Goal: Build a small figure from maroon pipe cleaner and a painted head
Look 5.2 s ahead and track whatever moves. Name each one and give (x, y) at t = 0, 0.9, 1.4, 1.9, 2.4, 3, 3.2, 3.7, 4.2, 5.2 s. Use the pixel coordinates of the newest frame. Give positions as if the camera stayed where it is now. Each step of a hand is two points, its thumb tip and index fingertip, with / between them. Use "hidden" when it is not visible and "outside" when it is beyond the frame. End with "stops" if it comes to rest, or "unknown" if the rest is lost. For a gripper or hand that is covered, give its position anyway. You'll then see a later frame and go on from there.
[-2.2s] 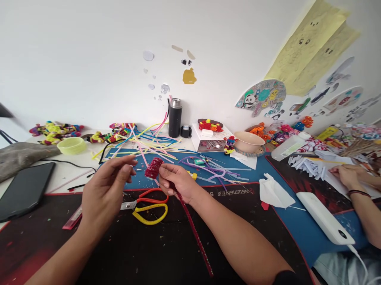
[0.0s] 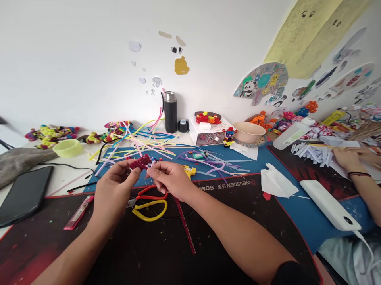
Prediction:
left hand: (142, 166)/(138, 163) (141, 166)/(138, 166) (143, 169)/(136, 172) (142, 170)/(139, 175) (142, 171)/(142, 174) (148, 169)/(146, 168) (153, 175)/(147, 162) (145, 173)/(146, 163) (142, 170)/(141, 161) (145, 169)/(142, 163)
right hand: (142, 169)/(148, 177) (139, 174)/(145, 180) (140, 174)/(148, 179) (139, 174)/(152, 176) (138, 175)/(147, 170) (146, 168)/(148, 167) (145, 168)/(148, 169) (142, 171)/(146, 174) (146, 167)/(149, 177) (139, 173)/(149, 181)

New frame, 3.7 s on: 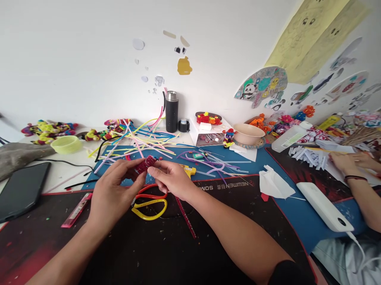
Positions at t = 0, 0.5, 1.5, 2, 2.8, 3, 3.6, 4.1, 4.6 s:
left hand: (146, 171)/(147, 161) (143, 168)/(142, 159) (146, 167)/(143, 161) (147, 167)/(143, 162) (149, 170)/(144, 170) (149, 169)/(146, 168) (155, 175)/(149, 157) (148, 171)/(146, 157) (149, 169)/(144, 158)
right hand: (143, 169)/(147, 172) (148, 165)/(150, 175) (140, 172)/(150, 180) (142, 171)/(150, 179) (142, 171)/(150, 172) (143, 169)/(147, 171) (145, 168)/(154, 173) (144, 169)/(151, 175) (145, 168)/(149, 177)

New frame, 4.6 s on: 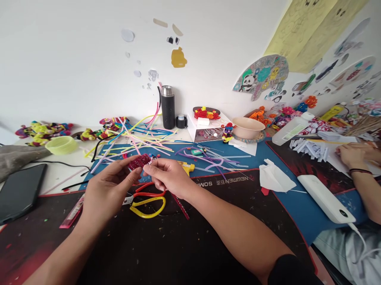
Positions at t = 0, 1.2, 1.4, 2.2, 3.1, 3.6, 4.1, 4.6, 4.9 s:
maroon pipe cleaner figure with painted head: (141, 162) (147, 163) (148, 162) (144, 162) (141, 162) (142, 164) (143, 167) (149, 164) (145, 163)
right hand: (139, 166)/(145, 176) (136, 167)/(149, 174) (140, 164)/(150, 171) (139, 167)/(151, 174) (139, 168)/(147, 172) (139, 168)/(149, 169) (137, 171)/(145, 163) (140, 163)/(150, 164) (138, 168)/(147, 168)

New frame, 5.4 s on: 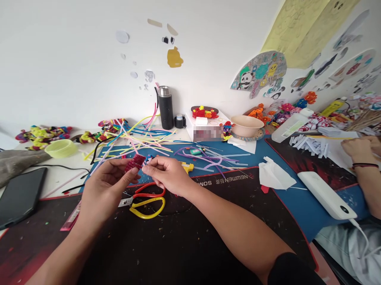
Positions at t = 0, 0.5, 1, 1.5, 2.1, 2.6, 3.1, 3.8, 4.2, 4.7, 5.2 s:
maroon pipe cleaner figure with painted head: (138, 162) (139, 163) (140, 163) (141, 164) (144, 166) (148, 164) (147, 164) (140, 161) (140, 161) (138, 162) (140, 164)
left hand: (142, 167)/(132, 163) (143, 167)/(133, 163) (141, 167)/(133, 165) (138, 168)/(134, 165) (141, 170)/(144, 164) (148, 171)/(149, 160) (151, 172)/(147, 164) (142, 166)/(137, 162) (142, 167)/(137, 163) (139, 166)/(134, 163) (139, 169)/(135, 167)

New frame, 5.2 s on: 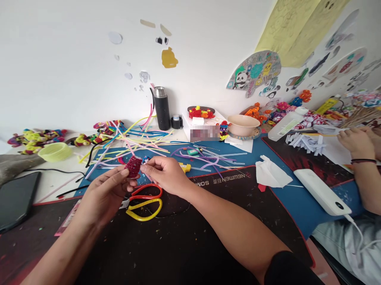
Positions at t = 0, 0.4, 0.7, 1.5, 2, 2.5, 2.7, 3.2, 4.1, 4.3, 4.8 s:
left hand: (133, 171)/(131, 169) (131, 173)/(134, 173) (131, 175)/(136, 176) (141, 173)/(140, 167) (142, 171)/(139, 165) (138, 169)/(135, 165) (138, 169)/(134, 166) (136, 168)/(132, 167) (133, 171)/(134, 170) (131, 171)/(134, 173) (134, 172)/(135, 177)
right hand: (134, 167)/(145, 173) (132, 169)/(147, 173) (131, 171)/(147, 173) (132, 169)/(146, 169) (131, 171)/(143, 170) (131, 171)/(144, 177) (132, 170)/(143, 176) (133, 169)/(141, 175) (129, 170)/(142, 176) stops

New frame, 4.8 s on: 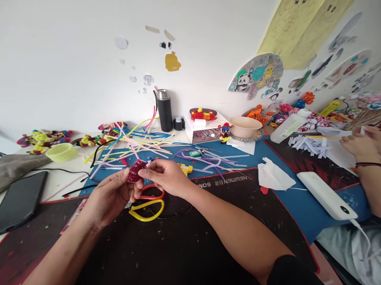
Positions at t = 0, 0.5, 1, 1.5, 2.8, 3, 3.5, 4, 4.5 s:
left hand: (138, 172)/(138, 178) (140, 174)/(139, 182) (140, 170)/(143, 170) (143, 171)/(145, 172) (139, 169)/(138, 168) (140, 171)/(135, 165) (146, 179)/(143, 168) (143, 172)/(131, 162) (145, 174)/(138, 166)
right hand: (132, 173)/(147, 175) (132, 173)/(142, 170) (133, 172)/(148, 172) (135, 171)/(146, 171) (135, 176)/(144, 177) (137, 170)/(144, 172) (135, 170)/(145, 172) (139, 170)/(144, 168) (140, 172)/(143, 166)

